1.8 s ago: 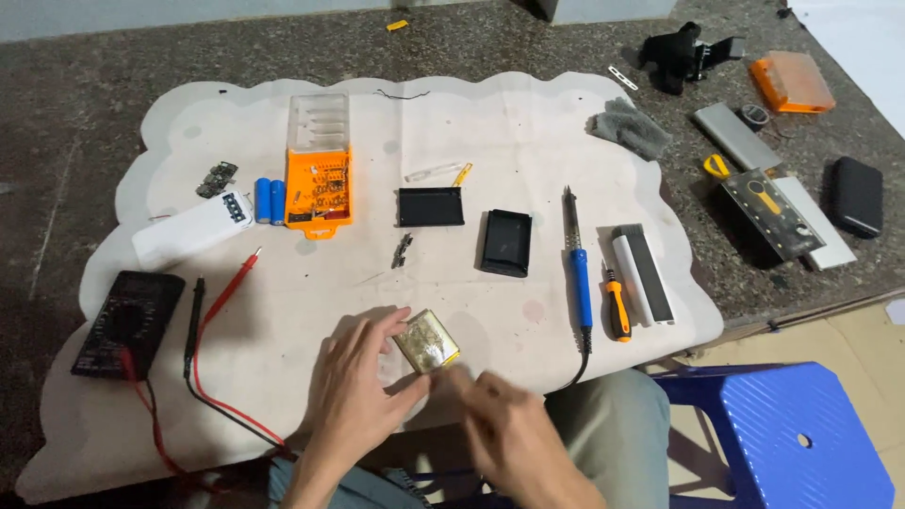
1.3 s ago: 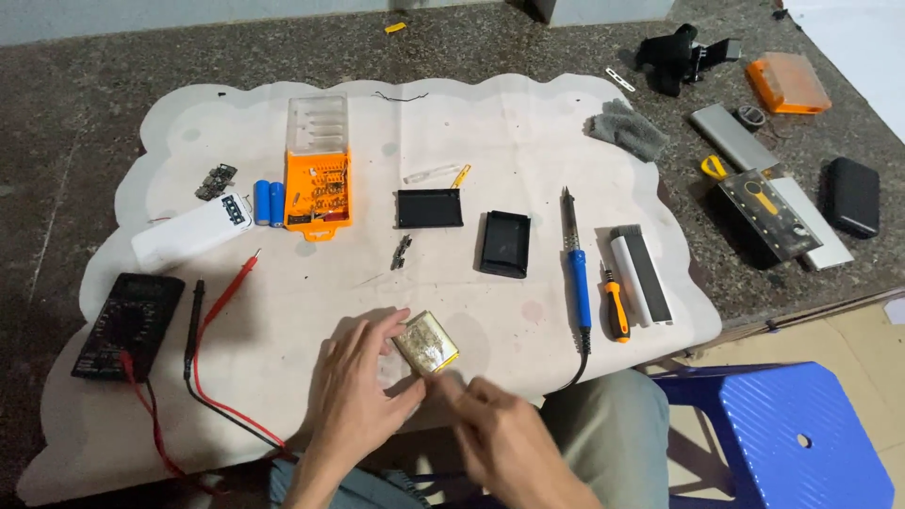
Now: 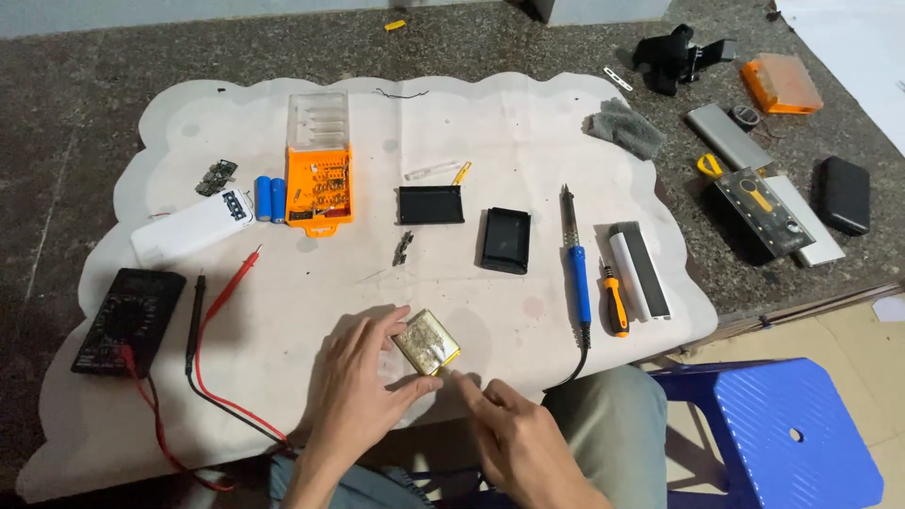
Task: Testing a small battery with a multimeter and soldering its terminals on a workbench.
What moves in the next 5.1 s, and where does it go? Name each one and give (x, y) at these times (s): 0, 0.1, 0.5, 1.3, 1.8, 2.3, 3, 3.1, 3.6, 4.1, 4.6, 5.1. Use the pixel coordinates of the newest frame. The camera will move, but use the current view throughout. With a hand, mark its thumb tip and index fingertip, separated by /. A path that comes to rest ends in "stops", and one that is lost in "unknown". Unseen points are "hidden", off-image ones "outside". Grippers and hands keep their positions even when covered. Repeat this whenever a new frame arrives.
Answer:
blue-handled screwdriver: (450, 370) (448, 374) (455, 359) (496, 400) (472, 402) (468, 406) (458, 412) (466, 405) (468, 406) (503, 408) (496, 290) (508, 289)
left hand: (440, 384)/(408, 310) (439, 385)/(407, 311) (444, 390)/(405, 311) (418, 388)/(417, 325) (428, 392)/(394, 360) (428, 388)/(392, 363) (428, 387)/(393, 363) (428, 388)/(392, 363) (427, 388)/(391, 364) (419, 361)/(393, 320) outside outside
right hand: (477, 415)/(456, 370) (473, 415)/(455, 372) (479, 411)/(461, 363) (504, 431)/(500, 392) (486, 441)/(476, 401) (477, 442)/(468, 403) (474, 447)/(465, 407) (476, 448)/(466, 407) (479, 446)/(469, 406) (506, 423)/(499, 389) (502, 303)/(500, 278) (509, 297)/(506, 274)

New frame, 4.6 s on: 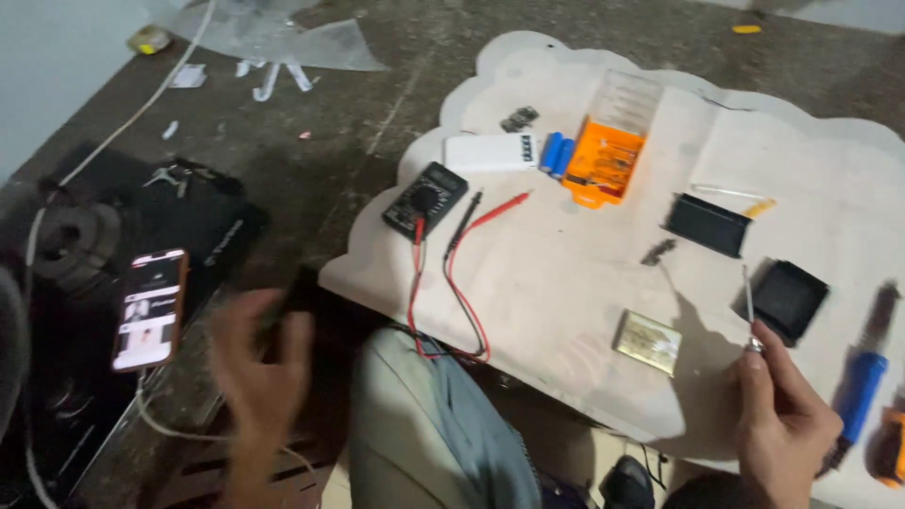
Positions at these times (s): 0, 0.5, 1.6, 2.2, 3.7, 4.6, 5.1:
blue-handled screwdriver: (754, 341) (766, 347) (750, 350) (748, 351) (740, 351) stops
left hand: (299, 317)/(282, 296) (181, 345)/(108, 324) (180, 346)/(142, 321) (180, 345)/(142, 320) (182, 346)/(119, 319) (182, 346)/(126, 322) (181, 346)/(135, 322)
right hand: (756, 357)/(763, 332) (765, 356)/(771, 331) (749, 360)/(756, 335) (743, 362)/(751, 337) (737, 362)/(744, 340) stops

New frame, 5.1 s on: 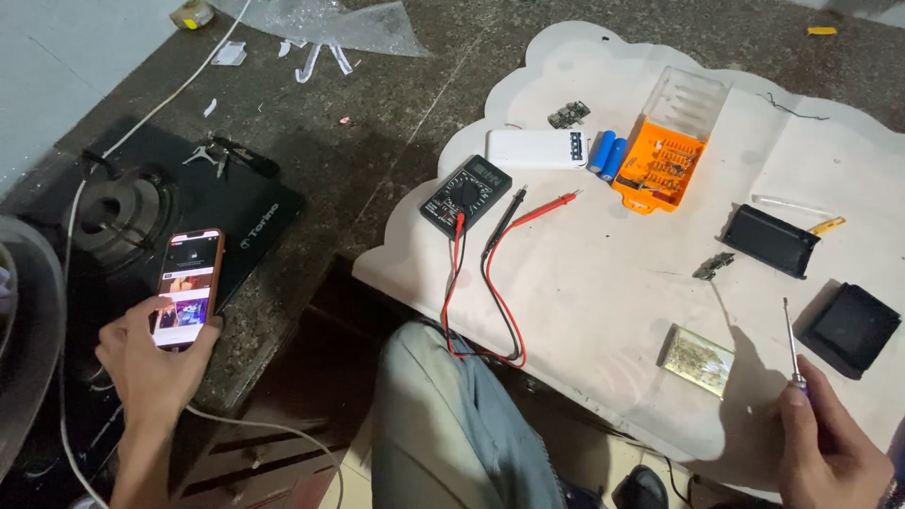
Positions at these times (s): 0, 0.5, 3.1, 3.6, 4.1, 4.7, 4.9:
flat gold pouch battery: (697, 361) (697, 361) (697, 361) (697, 361) (697, 361) (677, 358) (676, 361)
blue-handled screwdriver: (797, 378) (795, 377) hidden hidden (686, 500) (712, 428) (703, 434)
left hand: (212, 330)/(168, 303) (213, 327)/(166, 304) (527, 397)/(502, 428) (379, 419)/(377, 408) (606, 446)/(626, 424) (669, 404)/(651, 341) (669, 404)/(650, 344)

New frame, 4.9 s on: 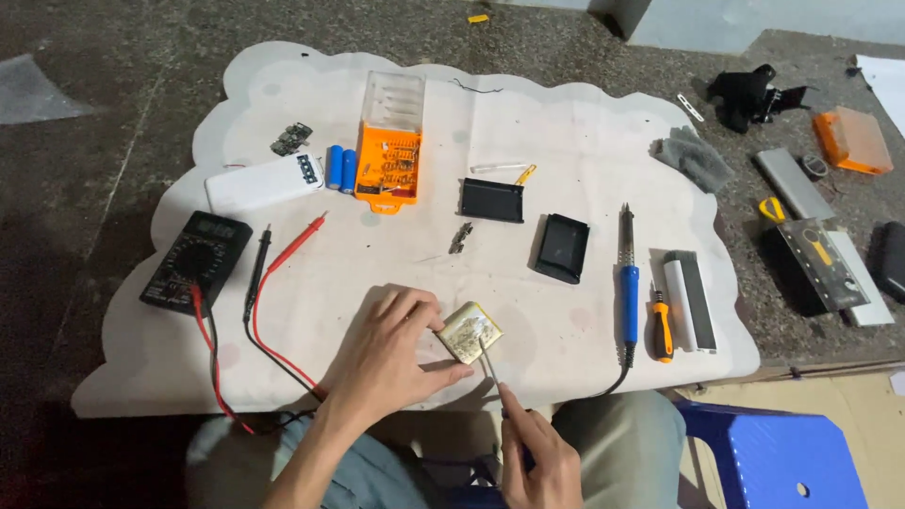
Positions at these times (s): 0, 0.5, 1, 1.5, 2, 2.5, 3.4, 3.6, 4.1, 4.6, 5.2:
flat gold pouch battery: (468, 332) (462, 350) (461, 349) (462, 347) (463, 348) (464, 348) stops
blue-handled screwdriver: (499, 389) (517, 392) (490, 401) (494, 384) (492, 377) (483, 378) (485, 407) (488, 384) (486, 389) (486, 396) (538, 438)
left hand: (468, 377)/(435, 333) (468, 393)/(422, 367) (461, 381)/(456, 326) (471, 383)/(442, 337) (462, 389)/(442, 338) (458, 383)/(444, 336) (459, 383)/(443, 341) (463, 383)/(444, 339) (464, 384)/(444, 340) (467, 385)/(442, 342) (465, 387)/(445, 319)
right hand: (509, 425)/(502, 385) (526, 424)/(520, 384) (500, 441)/(493, 394) (500, 425)/(487, 397) (497, 427)/(494, 381) (486, 418)/(483, 385) (493, 457)/(486, 409) (495, 432)/(491, 389) (493, 434)/(490, 389) (494, 447)/(489, 398) (549, 449)/(523, 428)

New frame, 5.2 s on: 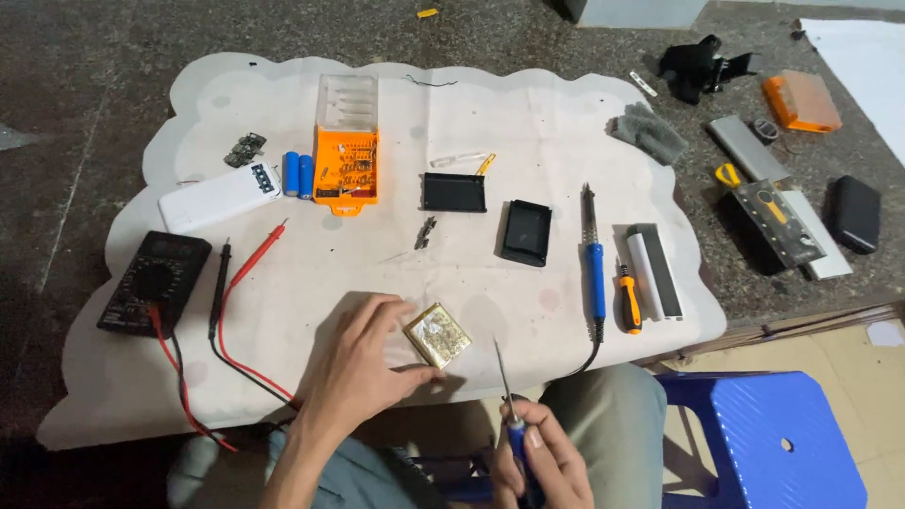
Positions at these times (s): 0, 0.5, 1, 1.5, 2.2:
blue-handled screwdriver: (515, 421) (520, 464) (529, 484) (520, 477) (494, 468)
left hand: (440, 380)/(415, 315) (524, 462)/(512, 420) (535, 455)/(514, 429) (520, 419)/(508, 386) (387, 438)/(384, 413)
right hand: (525, 431)/(499, 414) (538, 471)/(497, 459) (548, 487)/(516, 498) (541, 483)/(516, 481) (502, 483)/(488, 466)

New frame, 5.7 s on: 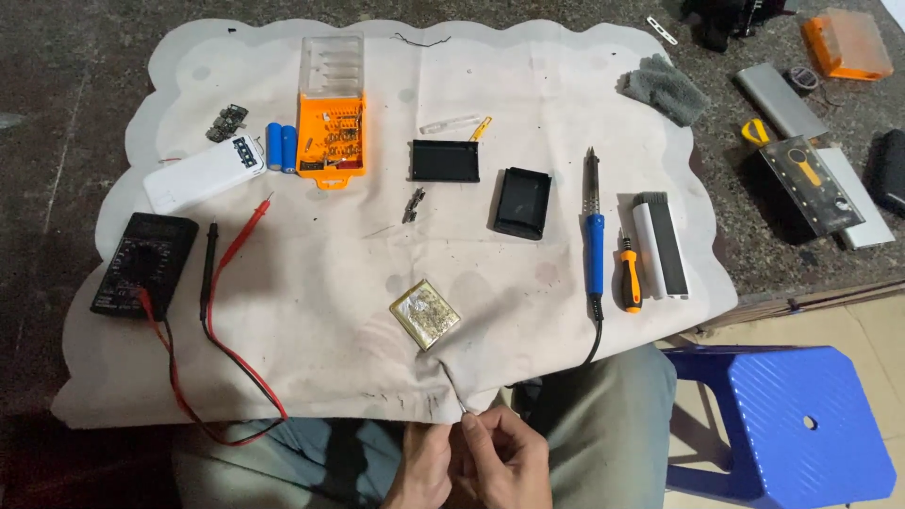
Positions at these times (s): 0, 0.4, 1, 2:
blue-handled screwdriver: (465, 410) (463, 402) (488, 430) (501, 443)
right hand: (468, 416)/(469, 443) (462, 406)/(466, 440) (487, 402)/(474, 442) (501, 456)/(505, 455)

